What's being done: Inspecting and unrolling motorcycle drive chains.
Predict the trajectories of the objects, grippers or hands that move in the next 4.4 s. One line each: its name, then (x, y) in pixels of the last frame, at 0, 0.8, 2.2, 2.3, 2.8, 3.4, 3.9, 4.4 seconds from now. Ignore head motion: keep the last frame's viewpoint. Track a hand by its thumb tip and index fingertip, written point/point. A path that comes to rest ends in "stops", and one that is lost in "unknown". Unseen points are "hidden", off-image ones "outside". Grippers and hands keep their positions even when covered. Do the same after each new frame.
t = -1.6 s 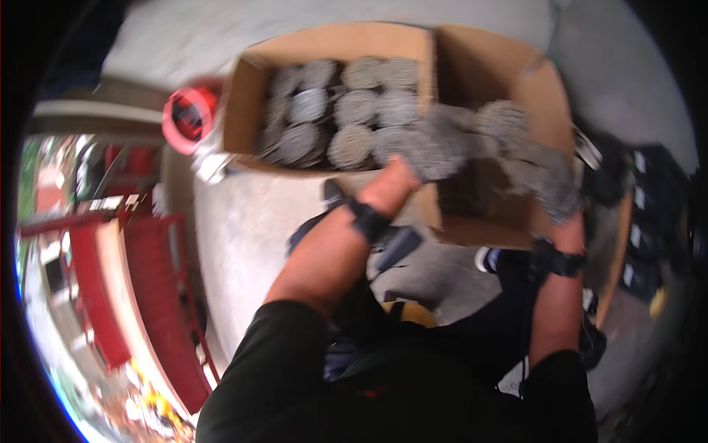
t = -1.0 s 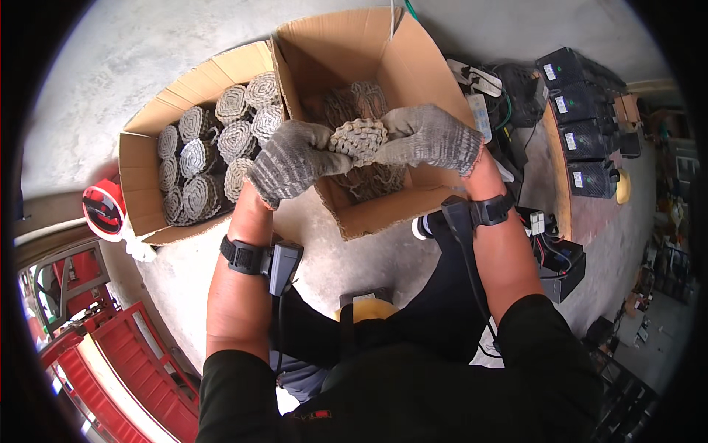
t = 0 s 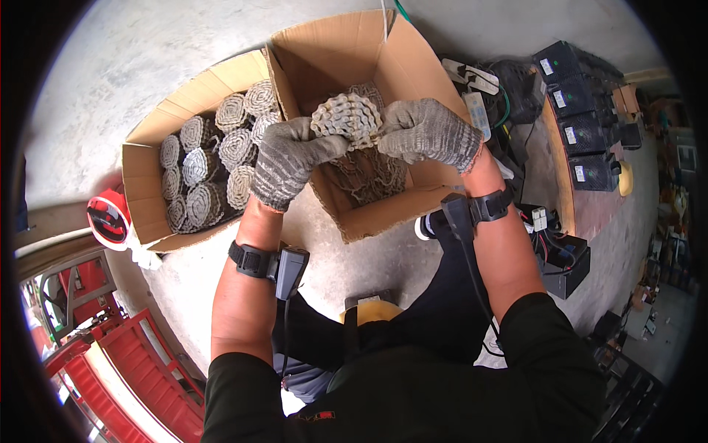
coiled metal drive chain: (347, 120) (381, 91) (322, 95) (323, 97) (353, 139) (341, 102) (327, 113) (352, 141)
left hand: (345, 141)/(330, 149) (370, 119)/(360, 120) (335, 123)/(324, 129) (332, 125)/(323, 129) (339, 166)/(325, 161) (344, 127)/(344, 116) (331, 137)/(329, 125) (343, 166)/(337, 155)
right hand: (381, 146)/(395, 141) (394, 113)/(392, 106) (374, 139)/(370, 131) (374, 141)/(371, 133) (375, 160)/(377, 148) (359, 138)/(361, 140) (362, 152)/(362, 151) (370, 158)/(372, 156)

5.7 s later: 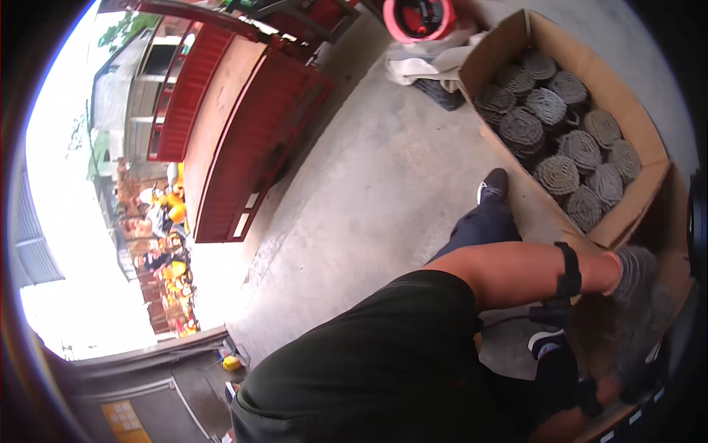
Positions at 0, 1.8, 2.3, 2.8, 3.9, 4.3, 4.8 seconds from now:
coiled metal drive chain: hidden (666, 225) (662, 240) (655, 250) hidden hidden hidden
left hand: (639, 311)/(636, 293) (659, 246)/(653, 250) (656, 262)/(648, 262) (645, 269)/(640, 265) (646, 288)/(644, 278) (658, 290)/(659, 281) (660, 282)/(662, 276)
right hand: (611, 232)/(610, 214) (641, 324)/(645, 294) (646, 304)/(650, 290) (631, 291)/(636, 281) (608, 290)/(616, 276) (604, 280)/(613, 265) (603, 274)/(614, 259)

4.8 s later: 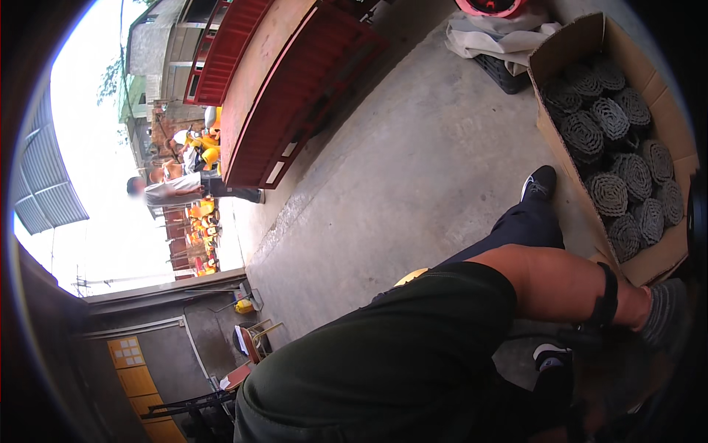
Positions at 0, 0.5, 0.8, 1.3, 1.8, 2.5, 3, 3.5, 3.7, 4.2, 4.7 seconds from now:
coiled metal drive chain: hidden hidden hidden hidden hidden hidden hidden (661, 350) (663, 342) (662, 335) (657, 337)
left hand: (668, 341)/(671, 335) (656, 348)/(663, 336) (649, 351)/(654, 335) (646, 351)/(650, 336) (658, 345)/(656, 336) (652, 344)/(653, 334) (643, 349)/(645, 335) (646, 342)/(649, 336) (650, 343)/(659, 336) (643, 338)/(651, 330) (639, 341)/(645, 333)
right hand: (623, 309)/(637, 298) (626, 309)/(643, 299) (631, 310)/(649, 301) (640, 334)/(659, 328) unknown

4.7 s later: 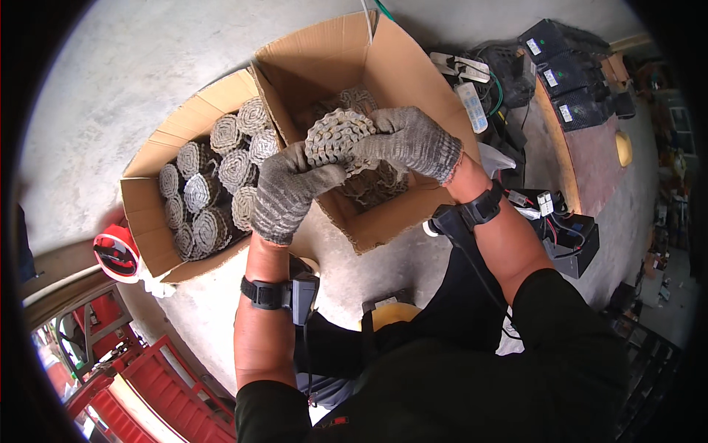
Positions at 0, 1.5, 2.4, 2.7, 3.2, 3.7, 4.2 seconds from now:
coiled metal drive chain: (340, 137) (346, 167) (359, 182) (360, 182) (356, 179) (366, 192) (356, 149)
left hand: (339, 171)/(335, 162) (332, 189)/(327, 180) (336, 197)/(328, 192) (338, 196)/(334, 189) (341, 194)/(336, 183) (343, 204)/(341, 187) (356, 160)/(320, 117)
right hand: (357, 155)/(362, 147) (391, 134)/(381, 130) (373, 154)/(357, 150) (362, 154)/(349, 143) (353, 157)/(341, 152) (362, 177)/(360, 167) (364, 142)/(361, 139)

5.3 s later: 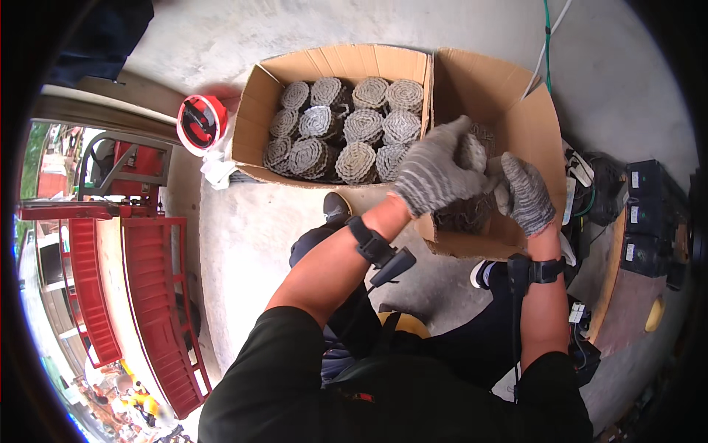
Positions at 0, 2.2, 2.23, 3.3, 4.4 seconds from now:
left hand: (476, 180)/(460, 118) (331, 118)/(321, 102) (353, 122)/(348, 104) (427, 241)/(425, 244) (270, 340)/(282, 351)
right hand: (508, 155)/(492, 170) (512, 147)/(505, 154) (517, 146)/(509, 152) (487, 190)/(490, 188) (640, 141)/(631, 137)

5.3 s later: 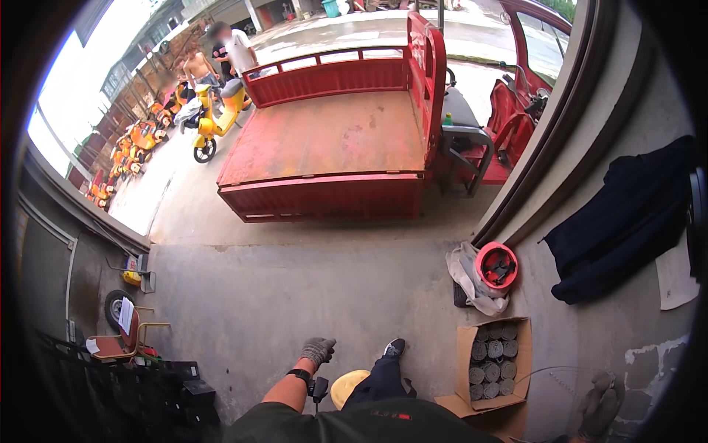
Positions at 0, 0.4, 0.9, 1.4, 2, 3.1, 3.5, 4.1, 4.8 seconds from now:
loose metal drive chain: (559, 369) (509, 290) (472, 277) (475, 318) (460, 297) (475, 298) (476, 287) (464, 285) (474, 291)
left hand: (335, 340)/(335, 346) (411, 308)/(401, 275) (456, 270)/(457, 258) (440, 301)/(442, 292) (430, 287)/(430, 280) (440, 280)/(442, 274) (438, 293)/(435, 286) (454, 291)/(460, 274) (473, 309)/(477, 296)
right hand: (608, 378)/(598, 385) (552, 306)/(541, 308) (481, 297)/(479, 291) (513, 344)/(511, 341) (485, 319)/(488, 294) (515, 325)/(513, 330) (519, 294)/(513, 285) (487, 298)/(476, 279) (481, 294)/(484, 276)

